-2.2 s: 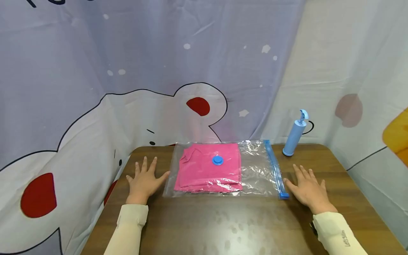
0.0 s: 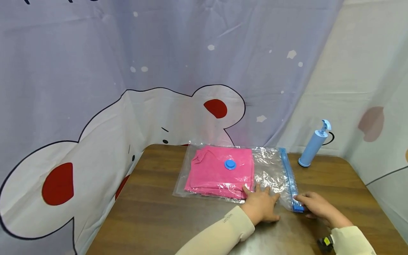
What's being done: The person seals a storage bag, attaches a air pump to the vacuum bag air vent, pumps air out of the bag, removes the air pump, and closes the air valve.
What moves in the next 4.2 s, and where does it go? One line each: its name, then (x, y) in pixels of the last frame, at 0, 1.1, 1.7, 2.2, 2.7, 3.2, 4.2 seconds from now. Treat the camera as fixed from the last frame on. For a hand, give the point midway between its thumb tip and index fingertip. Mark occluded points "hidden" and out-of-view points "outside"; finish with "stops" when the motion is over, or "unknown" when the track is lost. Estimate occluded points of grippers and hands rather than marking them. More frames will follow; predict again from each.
clear vacuum bag with pink cloth: (237, 174) (237, 173) (237, 173) (236, 175) (235, 177) (233, 179) (231, 182)
small blue zipper slider clip: (298, 208) hidden (298, 193) (293, 186) (291, 183) (289, 178) (291, 168)
left hand: (277, 204) (284, 200) (283, 198) (281, 203) (278, 208) (273, 213) (265, 224)
right hand: (291, 198) (290, 196) (289, 190) (286, 187) (283, 184) (283, 181) (285, 171)

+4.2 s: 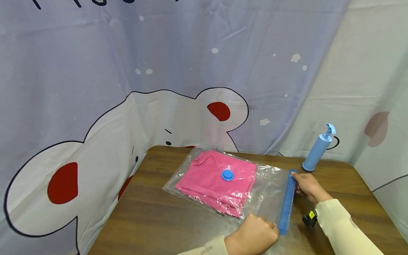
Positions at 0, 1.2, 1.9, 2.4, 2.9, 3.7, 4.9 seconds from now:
clear vacuum bag with pink cloth: (233, 185) (234, 183) (235, 183) (239, 184) (244, 185) (249, 185) (248, 185)
small blue zipper slider clip: (293, 172) (289, 161) stops
round blue valve cap: (228, 175) (228, 175) (228, 175) (228, 175) (228, 175) (236, 174) (236, 173)
left hand: (266, 229) (280, 216) (241, 191) (205, 171) (210, 172) stops
right hand: (288, 176) (283, 194) (285, 192) (290, 194) unknown

